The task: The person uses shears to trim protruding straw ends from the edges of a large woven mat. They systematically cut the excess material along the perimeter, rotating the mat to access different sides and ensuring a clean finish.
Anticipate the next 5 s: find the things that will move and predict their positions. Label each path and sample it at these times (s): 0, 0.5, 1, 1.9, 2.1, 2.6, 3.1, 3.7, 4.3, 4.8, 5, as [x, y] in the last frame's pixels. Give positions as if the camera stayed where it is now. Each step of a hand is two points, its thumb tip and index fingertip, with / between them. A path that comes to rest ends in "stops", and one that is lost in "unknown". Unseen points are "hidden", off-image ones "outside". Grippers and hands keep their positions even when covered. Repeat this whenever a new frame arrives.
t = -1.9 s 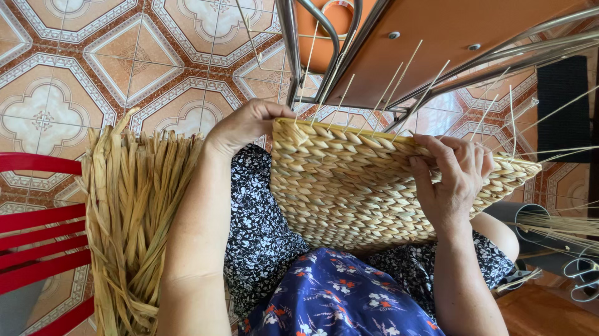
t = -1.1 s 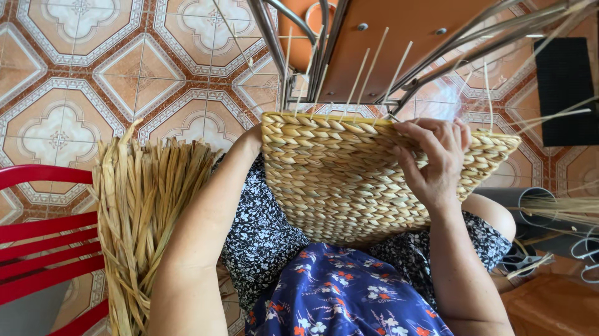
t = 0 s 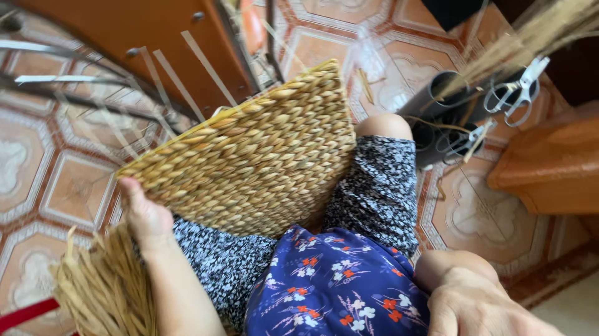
woven straw mat: [257, 159] [248, 163] [249, 165] [250, 184] [252, 187] [247, 181] [245, 194] [254, 180] [263, 183] [264, 181] [260, 185]
large metal shears: [520, 87] [520, 87] [507, 99] hidden hidden [309, 173] [219, 173] [340, 167] [401, 108] [366, 97] [357, 92]
left hand: [119, 182]/[133, 161] [114, 190]/[120, 167] [113, 187]/[127, 170] [115, 199]/[112, 190] [122, 202]/[116, 201] [146, 167]/[132, 168] [148, 174]/[134, 177] [101, 206]/[75, 199] [323, 102]/[288, 102] [320, 70]/[317, 69] [318, 71]/[320, 66]

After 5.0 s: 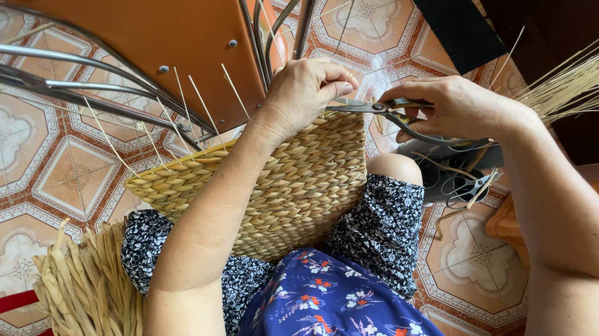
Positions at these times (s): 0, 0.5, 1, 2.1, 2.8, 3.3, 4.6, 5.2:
woven straw mat: [276, 187] [275, 187] [275, 185] [260, 191] [260, 191] [251, 200] stops
large metal shears: [382, 108] [387, 105] [379, 109] [353, 110] [345, 107] [303, 125] [266, 138] [267, 142]
bunch of thin straw offcuts: hidden hidden hidden [269, 99] [273, 77] [246, 99] [203, 109] [184, 106]
left hand: [350, 85]/[352, 81] [348, 86]/[351, 81] [350, 90]/[352, 87] [269, 91]/[276, 98] [282, 89]/[293, 91] [250, 113]/[252, 107] [215, 122]/[215, 127] [198, 120]/[202, 126]
right hand: [406, 130]/[381, 97] [406, 135]/[383, 94] [404, 132]/[380, 98] [373, 142]/[347, 99] [368, 124]/[346, 96] [328, 148]/[304, 112] [290, 166]/[265, 126] [295, 158]/[268, 131]

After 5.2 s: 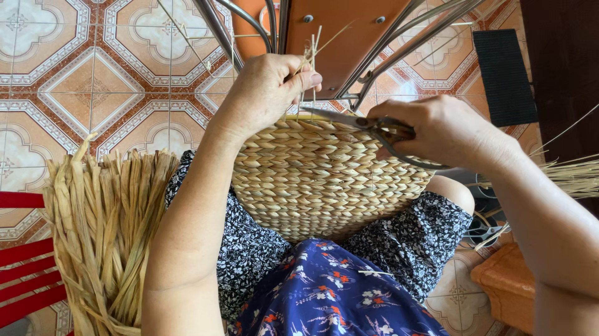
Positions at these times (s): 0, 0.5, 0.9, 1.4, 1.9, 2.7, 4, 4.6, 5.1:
woven straw mat: [318, 173] [320, 175] [313, 171] [313, 171] [313, 172] [325, 171] [325, 171] [341, 179] [337, 183]
large metal shears: [365, 123] [337, 117] [336, 114] [307, 113] [305, 114] [281, 117] [555, 278] [483, 194] [486, 183]
bunch of thin straw offcuts: [312, 58] [308, 62] [266, 49] [224, 66] [263, 76] [239, 55] hidden hidden hidden
left hand: [320, 77]/[315, 84] [317, 81]/[314, 83] [274, 56]/[281, 65] [221, 77]/[231, 91] [269, 88]/[268, 91] [240, 65]/[247, 74] [493, 266]/[499, 235] [445, 137]/[450, 120] [457, 132]/[450, 130]
right hand: [385, 148]/[371, 113] [356, 142]/[341, 108] [356, 140]/[340, 104] [330, 144]/[315, 102] [329, 138]/[310, 104] [305, 143]/[283, 109] [535, 285]/[546, 272] [476, 222]/[496, 189] [487, 213]/[496, 175]

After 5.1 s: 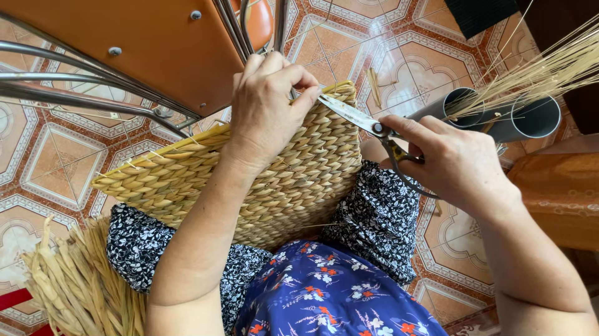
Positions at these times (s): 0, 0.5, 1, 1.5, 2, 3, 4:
woven straw mat: [267, 177] [266, 178] [260, 176] [260, 176] [279, 169] [272, 177] [272, 178]
large metal shears: [380, 129] [381, 125] [380, 130] [320, 192] [189, 213] [212, 212] [222, 184]
left hand: [319, 91]/[310, 92] [319, 85]/[310, 88] [307, 58]/[297, 64] [40, 171]/[1, 163] [130, 176]/[140, 168] [132, 178]/[135, 166] [204, 134]/[204, 139]
right hand: [395, 159]/[385, 117] [394, 159]/[384, 113] [392, 156]/[388, 118] [312, 209]/[310, 173] [215, 211]/[175, 198] [231, 224]/[198, 195] [256, 191]/[216, 165]

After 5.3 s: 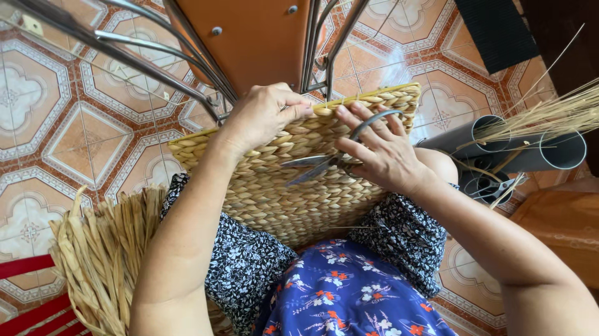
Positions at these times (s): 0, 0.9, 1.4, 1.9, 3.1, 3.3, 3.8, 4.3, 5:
woven straw mat: [299, 168] [298, 162] [308, 162] [309, 161] [309, 162] [313, 162] [299, 164] [301, 167] [310, 159]
large metal shears: [335, 161] [342, 161] [364, 140] [355, 130] [397, 138] [458, 138] [454, 109] [429, 119] [434, 131]
left hand: [311, 113]/[312, 103] [326, 117]/[316, 87] [358, 91]/[359, 82] [361, 85]/[358, 82] [377, 80]/[373, 82] [378, 86]/[372, 90] [312, 114]/[313, 104] [297, 108]/[296, 89] [206, 195]/[212, 182]
right hand: [354, 169]/[340, 142] [360, 169]/[350, 135] [379, 155]/[371, 117] [374, 147]/[363, 109] [395, 146]/[409, 116] [414, 152]/[448, 123] [424, 133]/[434, 109] [403, 142]/[418, 117] [413, 144]/[423, 121]

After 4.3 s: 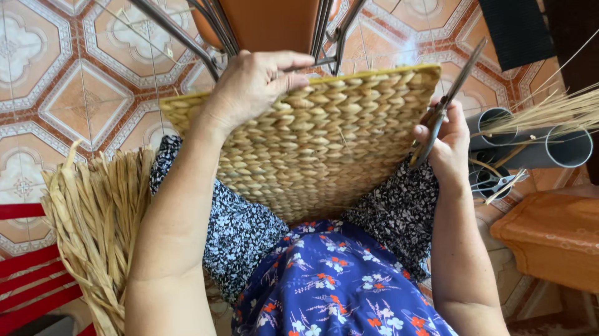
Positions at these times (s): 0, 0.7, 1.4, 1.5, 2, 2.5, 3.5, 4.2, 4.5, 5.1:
woven straw mat: [307, 145] [315, 140] [251, 146] [243, 146] [332, 115] [330, 134] [309, 169] [307, 175] stops
large metal shears: [443, 105] [446, 118] [366, 97] [354, 96] [438, 151] [499, 191] [477, 215] [333, 220] [330, 216] [334, 247]
left hand: [309, 79]/[310, 60] [209, 164]/[216, 152] [148, 177]/[146, 162] [143, 182]/[142, 166] [136, 153]/[144, 117] [216, 93]/[202, 78] [244, 151]/[231, 122] [275, 209]/[268, 207] [272, 208]/[266, 207] [239, 188]/[238, 188]
right hand: [413, 127]/[431, 103] [424, 131]/[436, 107] [341, 100]/[365, 69] [332, 96]/[356, 71] [517, 64]/[524, 59] [486, 164]/[480, 165] [461, 223]/[471, 215] [354, 239]/[331, 204] [354, 236]/[327, 203] [361, 246]/[335, 225]

